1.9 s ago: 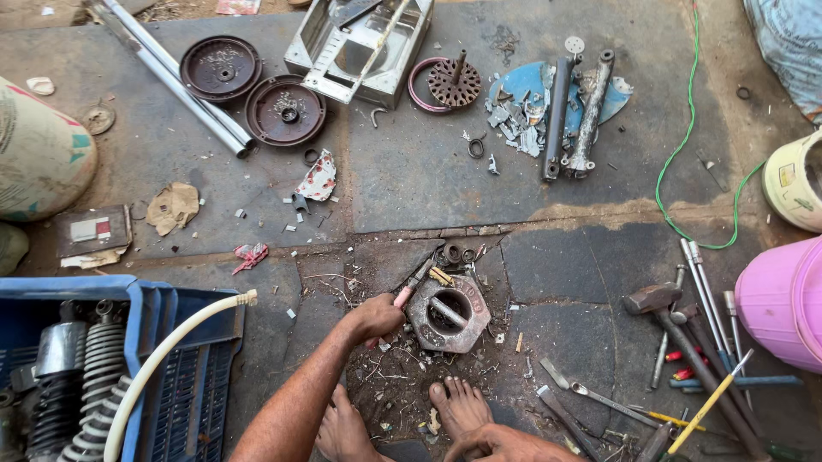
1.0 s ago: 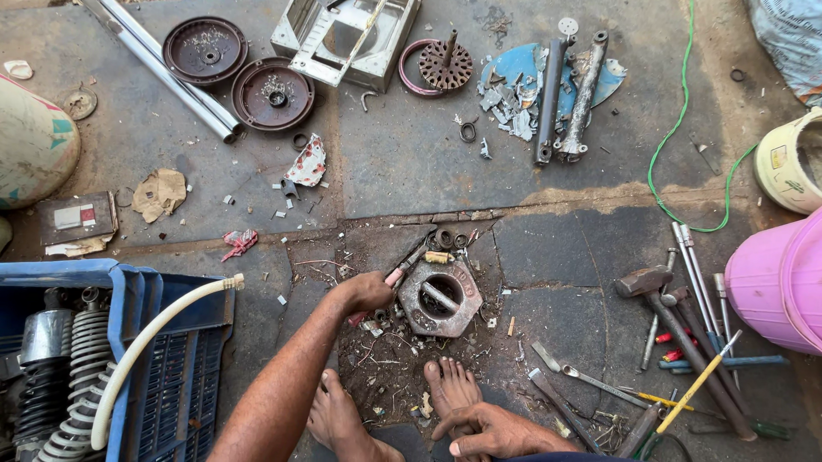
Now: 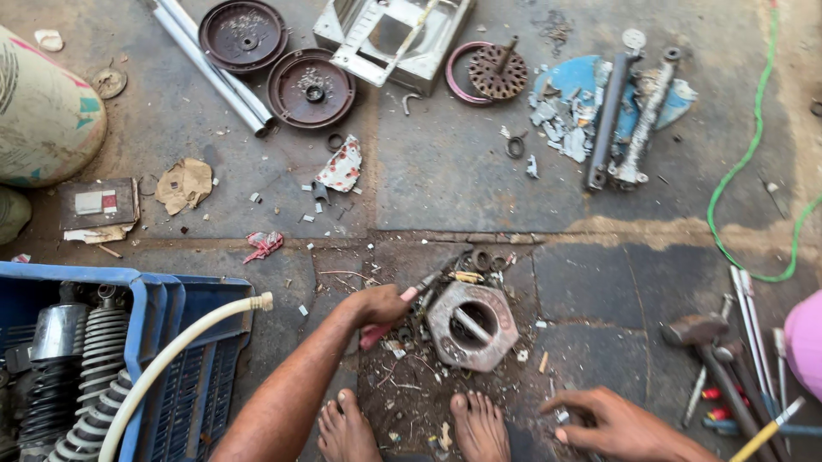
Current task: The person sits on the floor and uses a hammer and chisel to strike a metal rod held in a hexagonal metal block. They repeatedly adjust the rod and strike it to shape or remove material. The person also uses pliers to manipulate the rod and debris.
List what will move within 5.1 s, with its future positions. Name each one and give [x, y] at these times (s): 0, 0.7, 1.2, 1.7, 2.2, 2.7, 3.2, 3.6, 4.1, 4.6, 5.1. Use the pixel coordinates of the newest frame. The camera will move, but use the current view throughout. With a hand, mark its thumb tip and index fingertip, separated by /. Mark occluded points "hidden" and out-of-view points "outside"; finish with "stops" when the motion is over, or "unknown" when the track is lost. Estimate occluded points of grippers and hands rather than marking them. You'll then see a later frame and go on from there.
red-handled pliers: [406, 299] [415, 289] [417, 287] [417, 289] [423, 289] [418, 292] [409, 351] [401, 355] [401, 349] [400, 343] [359, 339]
small brass rod piece: [467, 276] [467, 276] [467, 276] [467, 276] [467, 276] [465, 272] [458, 314] [449, 318] stops
left hand: [400, 315]/[393, 319] [407, 308]/[404, 311] [407, 313]/[407, 312] [410, 309]/[411, 311] [420, 308]/[417, 314] [410, 314]/[408, 308] [400, 380]/[398, 353] [395, 387]/[392, 360] [394, 380]/[387, 353] [390, 368]/[386, 359] [357, 367]/[354, 357]
right hand: [559, 436]/[546, 414] [561, 440]/[549, 427] [449, 416]/[458, 388] [447, 428]/[450, 393] [452, 417]/[448, 389] [527, 452]/[513, 440] outside/[503, 452] outside/[493, 453] outside/[495, 452] outside/[497, 455] outside/[500, 449]

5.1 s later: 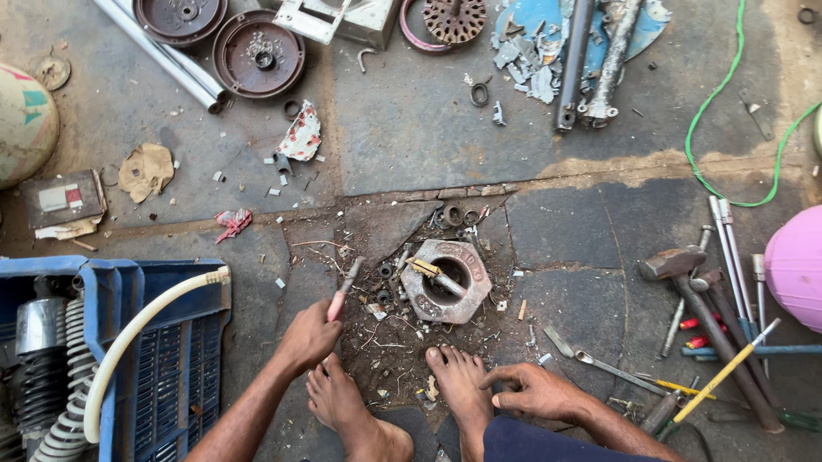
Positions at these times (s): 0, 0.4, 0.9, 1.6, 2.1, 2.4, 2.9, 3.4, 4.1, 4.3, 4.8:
red-handled pliers: [339, 299] [355, 316] [293, 304] [309, 287] [306, 307] [307, 315] stops
steel chisel: [550, 364] [550, 364] [550, 364] [550, 364] [540, 376] [565, 380] [439, 314] [330, 283] [322, 285] [325, 287] [349, 290]
large sledge hammer: [704, 314] [704, 314] [704, 314] [704, 314] [704, 314] [704, 314] [704, 314] [691, 316] [693, 332] [690, 326] [657, 319]
left hand: [339, 324]/[337, 316] [356, 340]/[368, 320] [357, 320]/[348, 309] [457, 370]/[457, 354] [348, 326]/[340, 312] [477, 376]/[494, 351] [479, 353]/[482, 341] [377, 303]/[369, 287] [370, 302]/[364, 290] [374, 303]/[367, 295] [403, 309]/[401, 296]
right hand: [501, 404]/[485, 388] [502, 402]/[485, 385] [545, 396]/[540, 373] [653, 420]/[665, 410] [590, 435]/[596, 425] [599, 425]/[610, 417] [602, 349]/[612, 317] [731, 363]/[752, 373] [732, 416]/[773, 410] [730, 412]/[774, 413] [642, 354]/[643, 356]

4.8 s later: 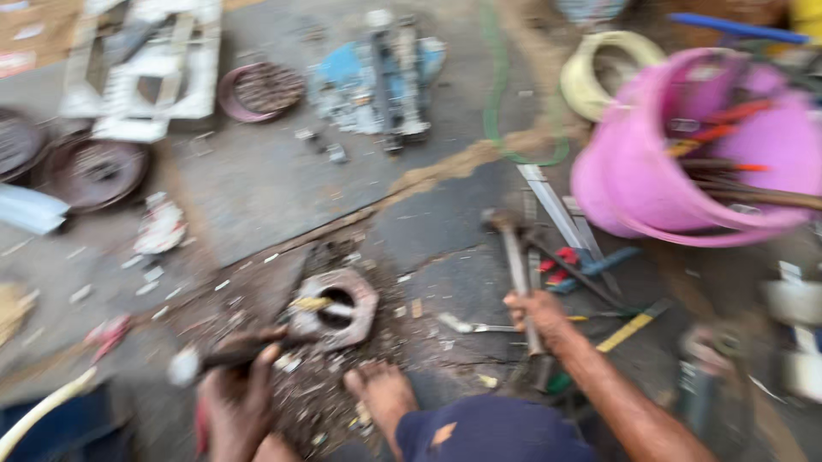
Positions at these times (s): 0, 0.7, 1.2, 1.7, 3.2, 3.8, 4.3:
steel chisel: [238, 353] [278, 301] [280, 302] [277, 305] [292, 280] [294, 288] [270, 291]
large sledge hammer: [516, 267] [485, 261] [480, 280] [474, 286] [336, 255] [358, 265] [384, 297]
left hand: [273, 343]/[267, 332] [299, 303]/[287, 295] [303, 306]/[287, 296] [300, 307]/[284, 297] [306, 298]/[294, 284] [304, 302]/[293, 288] [291, 295]/[278, 288]
right hand: [512, 299]/[515, 300] [471, 311]/[474, 305] [466, 332]/[470, 323] [464, 336]/[469, 329] [391, 284]/[351, 246] [388, 285]/[360, 249] [397, 314]/[387, 287]

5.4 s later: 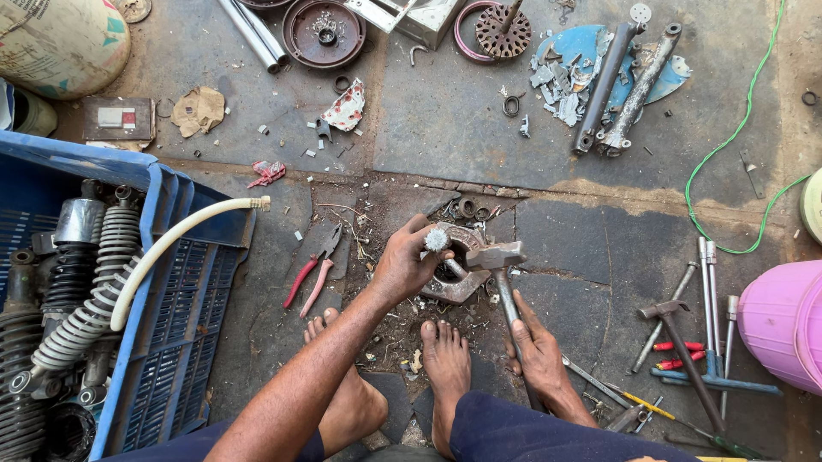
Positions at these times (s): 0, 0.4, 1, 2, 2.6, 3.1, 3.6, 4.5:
steel chisel: [437, 243] [448, 239] [456, 242] [426, 217] [430, 212] [439, 223] [444, 224] [442, 216]
large sledge hammer: [507, 299] [587, 269] [602, 247] [553, 287] [545, 294] [542, 296] [539, 300] [521, 251]
left hand: [452, 253]/[446, 237] [450, 253]/[450, 235] [455, 252]/[459, 234] [444, 235]/[437, 223] [442, 231]/[436, 216] [441, 240]/[444, 218] [442, 244]/[447, 215] [439, 234]/[441, 216]
right hand: [516, 325]/[517, 296] [587, 318]/[589, 269] [628, 296]/[624, 249] [570, 330]/[569, 282] [559, 332]/[557, 291] [555, 334]/[552, 295] [551, 337]/[551, 299] [559, 294]/[543, 239]

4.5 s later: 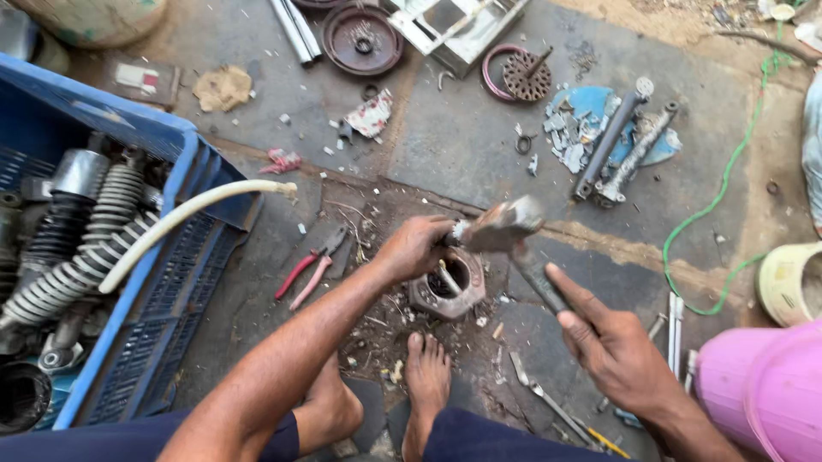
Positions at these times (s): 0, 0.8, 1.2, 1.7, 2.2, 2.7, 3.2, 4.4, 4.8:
steel chisel: [457, 235] [457, 245] [456, 249] [460, 243] [457, 248] [453, 242] [458, 246] [440, 238] [444, 239]
large sledge hammer: [537, 277] [511, 258] [522, 268] [531, 270] [542, 273] [556, 276] [544, 275] [516, 328] [513, 324]
right hand: [569, 323]/[559, 269] [538, 305]/[535, 256] [503, 260]/[504, 226] unknown

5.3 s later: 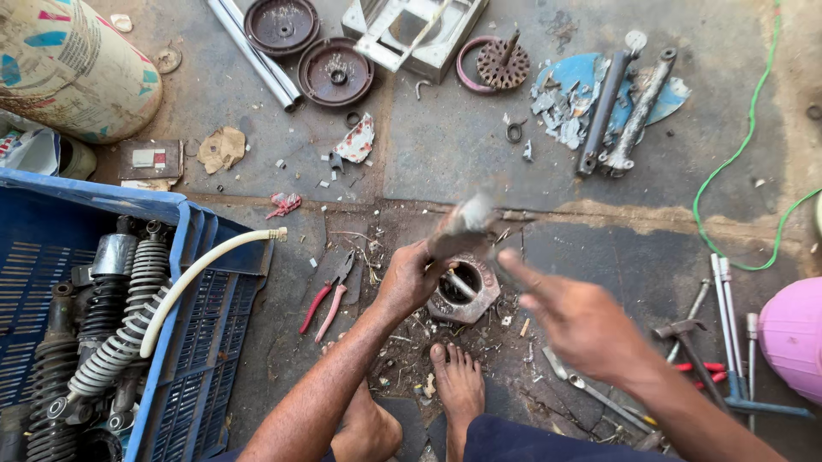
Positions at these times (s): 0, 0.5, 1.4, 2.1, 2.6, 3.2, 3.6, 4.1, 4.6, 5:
steel chisel: [437, 261] [434, 254] [430, 243] [438, 243] [443, 239] [452, 257] [445, 241] [404, 241] stops
large sledge hammer: [501, 261] [492, 272] [530, 311] [682, 211] [544, 223] [510, 270] [550, 312] [548, 350] [554, 351] [551, 319]
left hand: [449, 264]/[446, 254] [450, 261]/[452, 249] [448, 254]/[439, 247] [451, 258]/[443, 244] [450, 253]/[446, 236] [459, 268]/[460, 258] [450, 254]/[450, 237] [415, 247]/[413, 235] [414, 252]/[409, 242] [415, 251]/[408, 241]
right hand: [532, 301]/[523, 247] [520, 305]/[505, 255] [539, 340]/[537, 302] [648, 287]/[670, 228] [550, 274]/[546, 216] [532, 302]/[521, 248] [552, 336]/[540, 324] [535, 367]/[538, 373] [553, 360]/[564, 354] [477, 295]/[477, 278]

